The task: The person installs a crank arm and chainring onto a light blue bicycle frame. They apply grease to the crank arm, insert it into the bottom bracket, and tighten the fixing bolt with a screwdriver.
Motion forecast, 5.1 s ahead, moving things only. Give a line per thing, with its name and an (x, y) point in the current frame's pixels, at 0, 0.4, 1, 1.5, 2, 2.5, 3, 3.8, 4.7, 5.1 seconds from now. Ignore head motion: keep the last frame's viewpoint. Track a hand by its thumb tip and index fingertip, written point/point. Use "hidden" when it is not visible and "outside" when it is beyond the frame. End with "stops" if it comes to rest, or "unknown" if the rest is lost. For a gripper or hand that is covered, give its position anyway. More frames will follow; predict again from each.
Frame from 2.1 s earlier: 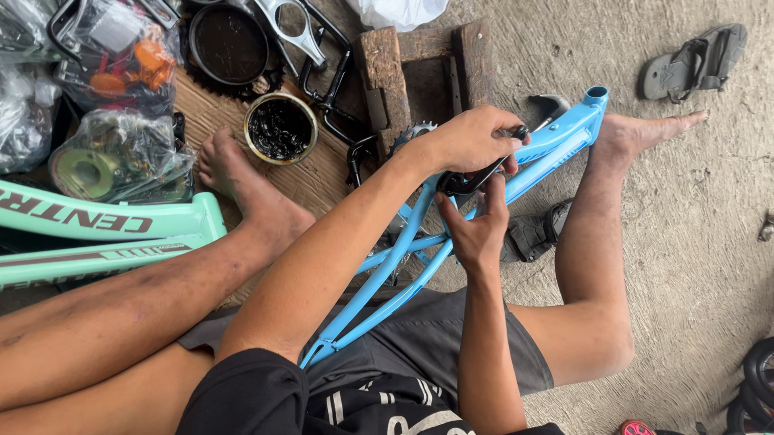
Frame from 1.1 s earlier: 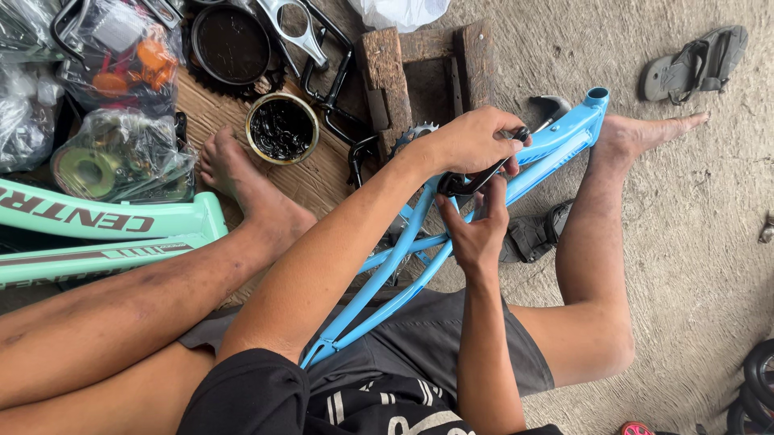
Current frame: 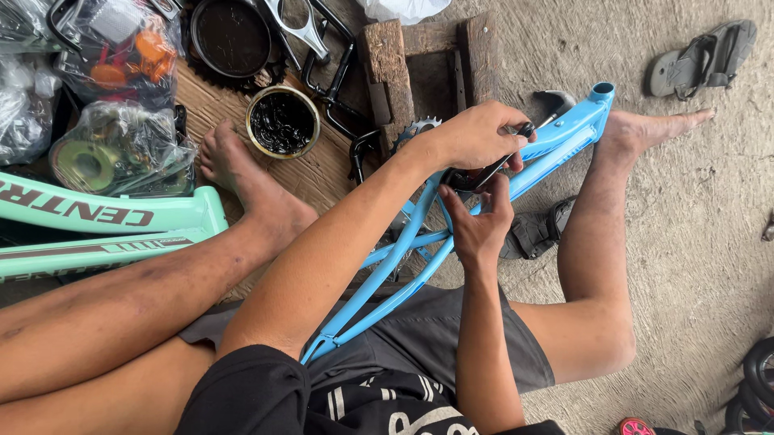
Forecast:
black crank arm with chainring: (491, 168) (490, 168) (492, 169) (491, 168) (492, 168) (492, 167) (491, 168) (500, 149) (488, 154) (489, 154)
light blue bicycle frame: (528, 153) (528, 154) (529, 153) (528, 152) (529, 152) (529, 151) (529, 152) (517, 151) (485, 152) (485, 152)
left hand: (524, 139)/(531, 140) (523, 139)/(531, 141) (524, 141)/(531, 141) (524, 139)/(531, 142) (524, 139)/(531, 142) (524, 139)/(530, 142) (524, 140)/(531, 141) (499, 147)/(513, 132) (445, 198)/(461, 164) (445, 199)/(457, 162)
right hand: (441, 189)/(469, 171) (440, 190)/(468, 172) (440, 185)/(471, 176) (442, 183)/(469, 178) (443, 186)/(469, 174) (443, 189)/(470, 172) (442, 188)/(473, 172) (483, 169)/(485, 159) (467, 172)/(471, 176) (468, 173)/(471, 177)

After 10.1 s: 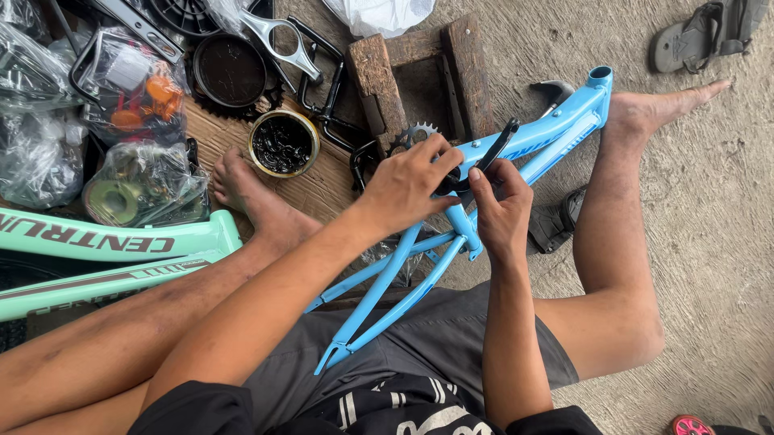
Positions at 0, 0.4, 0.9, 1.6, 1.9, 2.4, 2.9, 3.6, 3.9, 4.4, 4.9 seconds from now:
left hand: (452, 199)/(462, 157) (455, 194)/(459, 165) (443, 196)/(456, 167) (447, 196)/(455, 163) (441, 196)/(458, 166) (441, 191)/(454, 170) (446, 188)/(447, 172) (450, 187)/(450, 169) (438, 192)/(449, 171) (443, 198)/(455, 168) (443, 198)/(455, 168)

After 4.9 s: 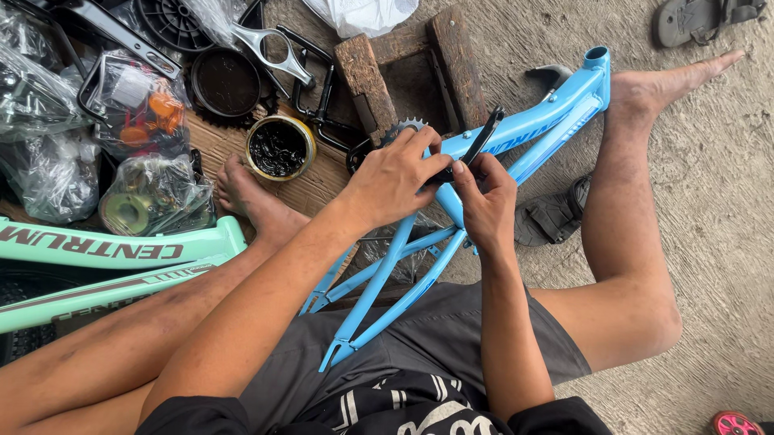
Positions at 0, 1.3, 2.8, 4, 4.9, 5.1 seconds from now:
left hand: (437, 189)/(446, 158) (452, 178)/(443, 157) (434, 220)/(430, 182) (448, 242)/(428, 187) (445, 236)/(429, 186) (438, 238)/(427, 181)

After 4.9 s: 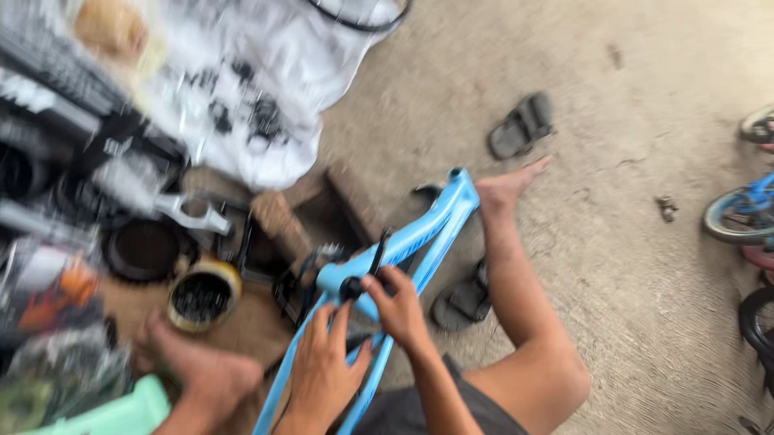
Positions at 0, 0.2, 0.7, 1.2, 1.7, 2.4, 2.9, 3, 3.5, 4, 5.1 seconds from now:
left hand: (370, 347)/(347, 305) (365, 351)/(345, 300) (367, 349)/(342, 309) (368, 353)/(341, 308) (377, 352)/(347, 308) (379, 354)/(350, 306) (383, 351)/(360, 301) (380, 346)/(358, 301) (341, 312)/(344, 281) (353, 329)/(343, 299) (393, 334)/(366, 285)

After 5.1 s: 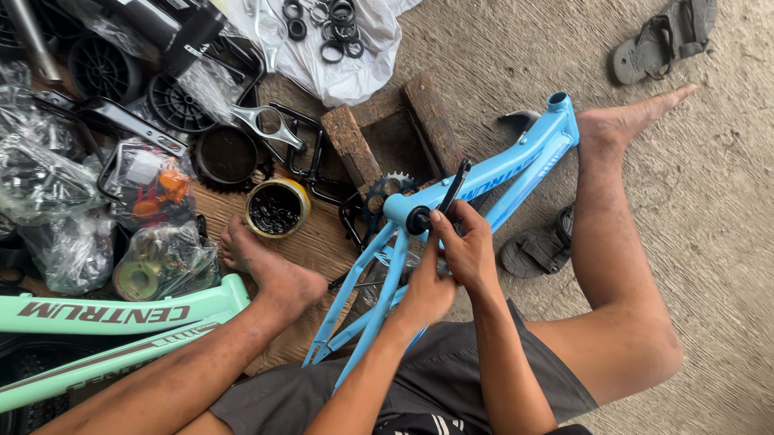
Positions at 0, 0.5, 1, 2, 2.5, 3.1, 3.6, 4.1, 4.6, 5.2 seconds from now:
left hand: (461, 269)/(437, 216) (425, 274)/(406, 226) (430, 276)/(413, 227) (420, 273)/(409, 230) (409, 269)/(408, 223) (424, 275)/(408, 227) (421, 268)/(408, 227) (423, 268)/(409, 228) (425, 271)/(410, 228) (375, 261)/(354, 222)
right hand: (434, 213)/(438, 220) (434, 212)/(438, 219) (434, 211)/(439, 219) (433, 213)/(435, 218) (434, 212)/(436, 216) (433, 213)/(436, 219) (434, 214)/(434, 214) (434, 214)/(434, 215) (432, 213)/(433, 216) (512, 212)/(514, 194)

